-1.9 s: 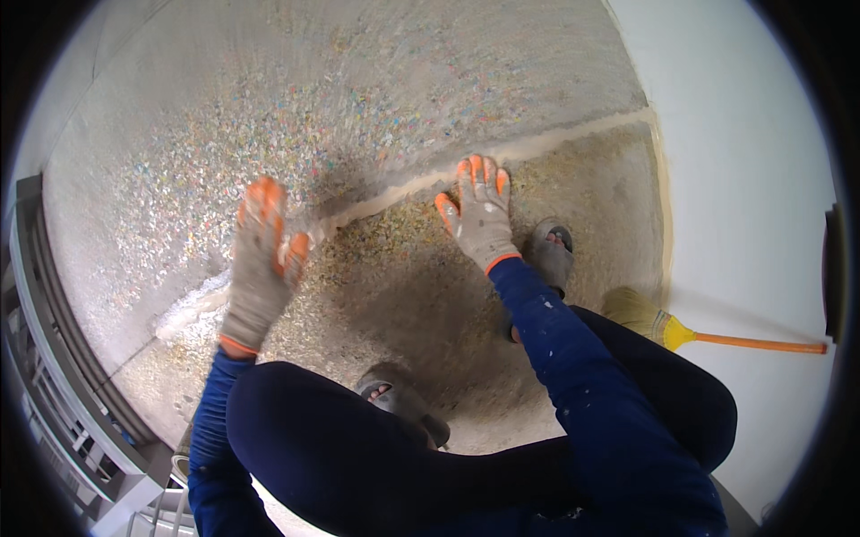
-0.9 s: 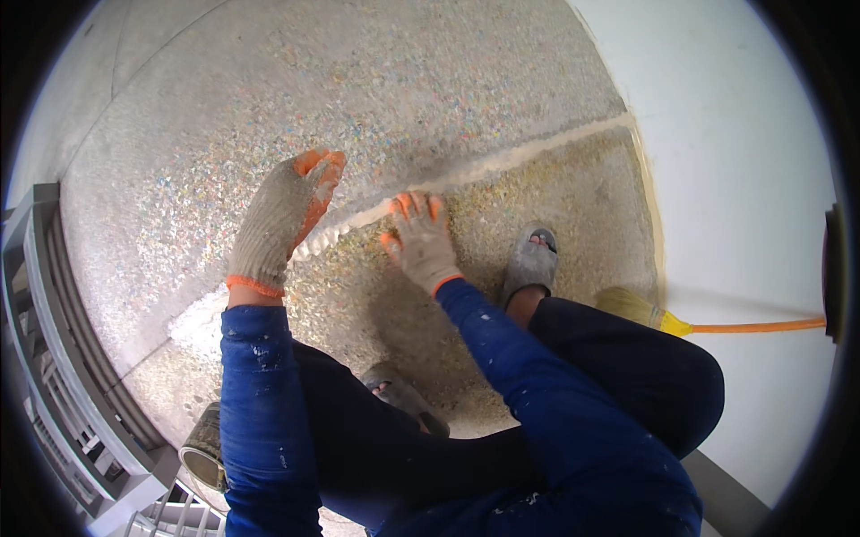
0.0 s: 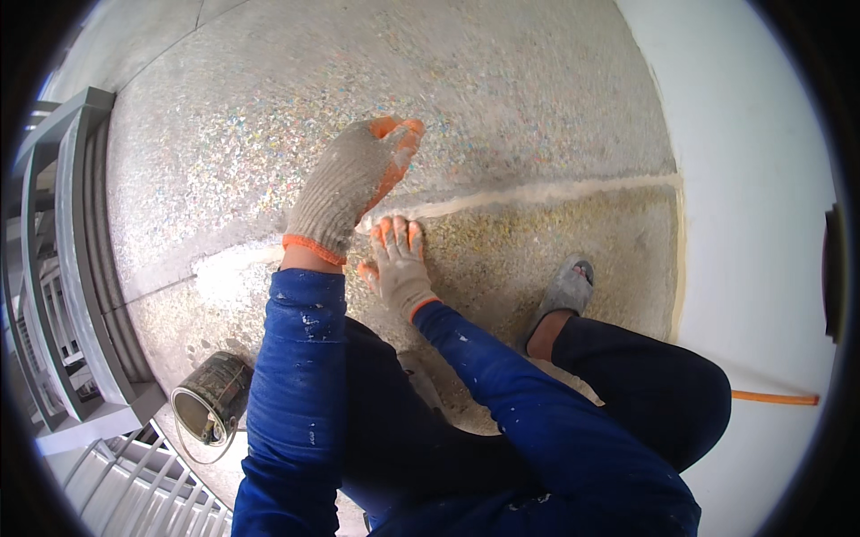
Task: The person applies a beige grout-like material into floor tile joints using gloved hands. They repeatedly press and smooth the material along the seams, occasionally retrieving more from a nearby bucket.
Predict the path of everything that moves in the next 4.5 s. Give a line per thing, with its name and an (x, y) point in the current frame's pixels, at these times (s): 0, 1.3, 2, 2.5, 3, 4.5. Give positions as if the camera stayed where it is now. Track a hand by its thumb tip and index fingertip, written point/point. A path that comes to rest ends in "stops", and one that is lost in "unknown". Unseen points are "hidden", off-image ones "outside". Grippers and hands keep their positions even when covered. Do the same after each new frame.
left hand: (424, 121)/(386, 125) (298, 153)/(273, 138) (239, 138)/(215, 151) (333, 254)/(334, 269) (349, 213)/(346, 242) (344, 236)/(308, 237)
right hand: (369, 260)/(387, 221) (387, 232)/(405, 209) (356, 10)/outside (211, 147)/(235, 142) (212, 177)/(218, 159) (237, 164)/(248, 151)

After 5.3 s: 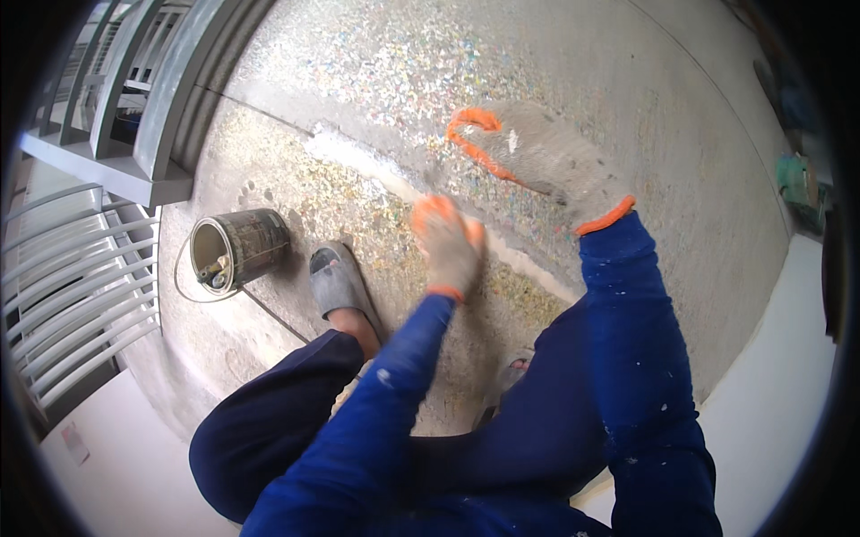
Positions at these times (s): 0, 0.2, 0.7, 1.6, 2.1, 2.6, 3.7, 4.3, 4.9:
left hand: (489, 238)/(467, 205) (419, 180)/(385, 159) (420, 183)/(388, 157) (360, 127)/(325, 121) (366, 145)/(327, 141) (395, 165)/(351, 161) (460, 208)/(423, 182) (528, 264)/(502, 218) (489, 255)/(498, 239)
right hand: (463, 138)/(460, 107) (483, 152)/(479, 126) (473, 158)/(458, 119) (503, 167)/(510, 144) (494, 187)/(492, 156) (472, 182)/(470, 153) (471, 182)/(458, 140) (464, 188)/(445, 155) unknown

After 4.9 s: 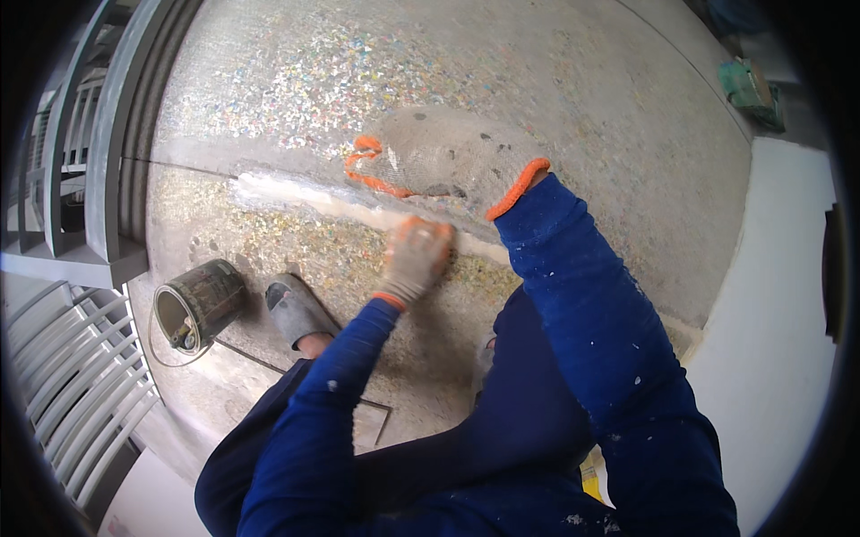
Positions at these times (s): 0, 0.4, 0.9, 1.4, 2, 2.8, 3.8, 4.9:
left hand: (436, 247)/(440, 228) (445, 251)/(450, 231) (449, 253)/(453, 229) (457, 259)/(463, 229) (482, 259)/(442, 238) (435, 224)/(385, 216) (340, 186)/(303, 181) (406, 199)/(354, 185)

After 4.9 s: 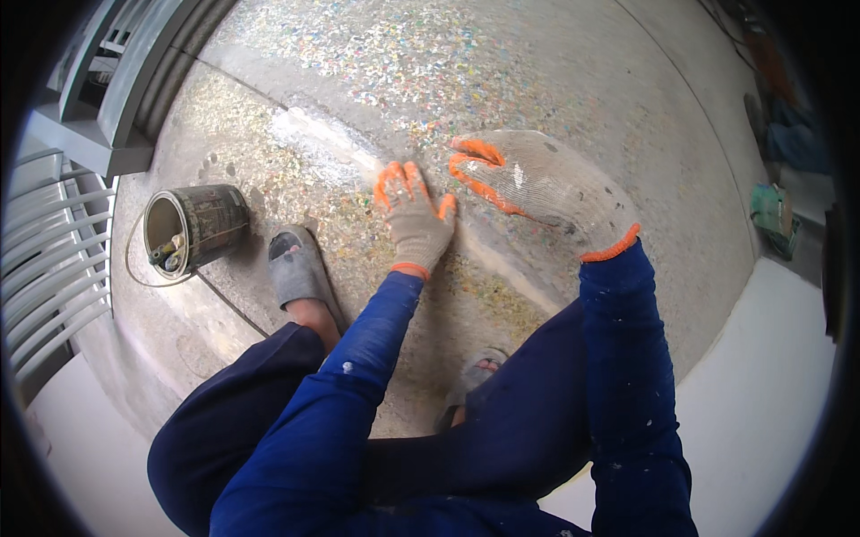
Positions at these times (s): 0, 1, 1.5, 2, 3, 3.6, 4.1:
left hand: (449, 198)/(404, 164) (441, 208)/(408, 179) (360, 142)/(324, 128) (471, 234)/(445, 195) (522, 301)/(509, 260) (512, 300)/(508, 264) (454, 304)/(461, 274)
right hand: (487, 184)/(468, 142) (482, 185)/(469, 144) (490, 187)/(481, 150) (475, 169)/(471, 133) (520, 161)/(522, 142) (570, 180)/(552, 143) (465, 281)/(469, 254)

